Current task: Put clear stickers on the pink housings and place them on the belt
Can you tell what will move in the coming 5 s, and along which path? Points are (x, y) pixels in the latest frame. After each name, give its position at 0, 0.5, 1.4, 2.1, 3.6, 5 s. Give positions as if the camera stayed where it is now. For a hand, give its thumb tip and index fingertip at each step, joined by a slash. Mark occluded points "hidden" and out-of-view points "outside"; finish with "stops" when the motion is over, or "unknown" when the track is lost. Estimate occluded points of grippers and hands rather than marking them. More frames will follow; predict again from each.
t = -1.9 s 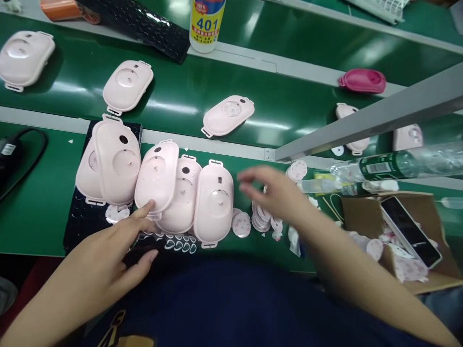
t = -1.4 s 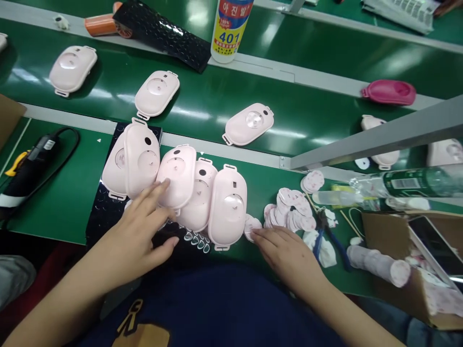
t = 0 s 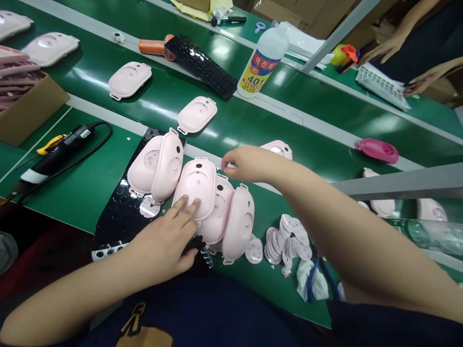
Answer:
pink housing: (195, 189) (195, 190) (196, 189) (243, 136) (293, 153) (293, 153)
pink housing: (197, 114) (197, 114) (197, 114) (197, 114) (203, 204) (214, 210)
strip of sticker backing: (205, 256) (206, 256) (206, 254) (197, 251) hidden (213, 272)
round patterned disc: hidden hidden (198, 181) (247, 134) (295, 152) (295, 152)
left hand: (190, 245)/(193, 232) (190, 246)/(193, 231) (190, 245)/(196, 228) (171, 247)/(181, 234) unknown
right hand: (229, 171)/(225, 173) (208, 173)/(196, 177) (220, 191)/(201, 178) (253, 132)/(255, 130) (199, 210)/(213, 182) (225, 203)/(215, 205)

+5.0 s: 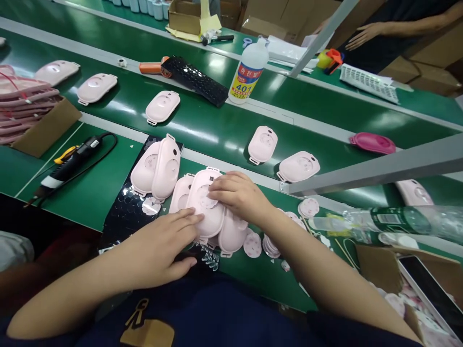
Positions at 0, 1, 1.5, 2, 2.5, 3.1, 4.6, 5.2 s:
strip of sticker backing: (207, 257) (211, 255) (213, 260) (212, 259) (211, 259) (214, 259) (215, 257) (209, 247)
left hand: (191, 257)/(197, 238) (193, 254)/(199, 234) (196, 255)/(200, 240) (194, 256)/(198, 241) (192, 256)/(198, 239) (196, 255)/(199, 239) (197, 263)/(201, 243) (199, 248)/(198, 232)
right hand: (217, 196)/(208, 199) (218, 200)/(209, 198) (213, 208)/(211, 202) (217, 197)/(213, 200) (220, 211)/(208, 203) (212, 225)/(203, 198) (262, 268)/(254, 259) (233, 252)/(225, 257)

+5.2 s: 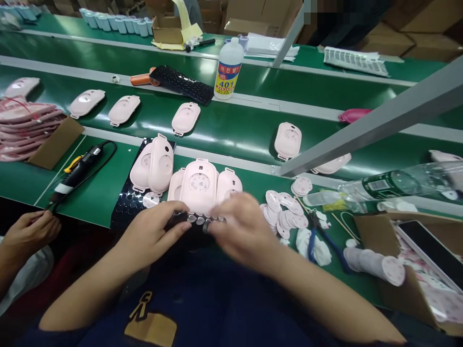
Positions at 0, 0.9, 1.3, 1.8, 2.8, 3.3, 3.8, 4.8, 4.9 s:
pink housing: (199, 187) (196, 183) (195, 182) (197, 183) (248, 135) (265, 130) stops
strip of sticker backing: (197, 220) (220, 224) (221, 225) (208, 223) (221, 228) (220, 214) (239, 232) stops
round patterned disc: (199, 183) (199, 183) (199, 183) (199, 183) (250, 131) (267, 128) stops
small black oval sticker: hidden (200, 167) (201, 167) (201, 168) (258, 124) (275, 123) stops
left hand: (189, 222)/(189, 211) (212, 224)/(207, 210) (212, 225)/(207, 210) (196, 225)/(195, 212) (207, 226)/(204, 212) (216, 222)/(215, 218) (230, 230)/(225, 221) (228, 228)/(222, 221) (228, 227)/(222, 220)
right hand: (216, 219)/(210, 225) (203, 166)/(200, 168) (206, 165)/(201, 170) (210, 169)/(214, 174) (251, 137)/(263, 126) (228, 213)/(225, 214) (238, 181)/(238, 182) (234, 180)/(236, 183) (234, 181)/(236, 183)

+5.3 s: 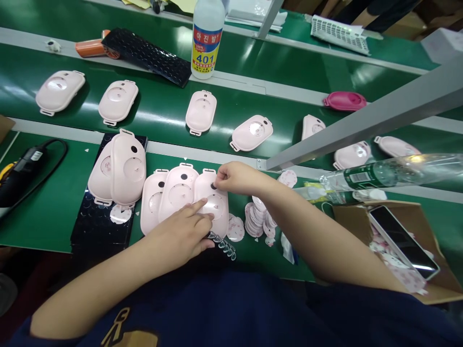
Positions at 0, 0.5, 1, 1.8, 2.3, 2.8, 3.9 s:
pink housing: (212, 201) (212, 196) (202, 194) (200, 197) (200, 198) (194, 195) (201, 119)
pink housing: (200, 112) (200, 112) (200, 112) (200, 112) (200, 112) (200, 112) (230, 124)
strip of sticker backing: (224, 247) (217, 243) (212, 235) (206, 240) (204, 240) (201, 238) (196, 238)
round patterned disc: hidden (235, 227) (233, 226) (201, 201) (202, 203) (196, 204) (202, 114)
small black oval sticker: (213, 186) (212, 184) (204, 181) (204, 181) (204, 181) (192, 182) (204, 101)
left hand: (211, 243)/(208, 231) (205, 246)/(203, 231) (201, 236)/(196, 223) (188, 241)/(189, 223) (185, 242)/(187, 227) (183, 241)/(181, 231) (176, 241)/(177, 230)
right hand: (217, 187)/(221, 187) (207, 181)/(208, 174) (240, 237)/(234, 228) (213, 213)/(198, 206) (225, 220)/(202, 211) (203, 204)/(209, 190) (227, 126)/(229, 123)

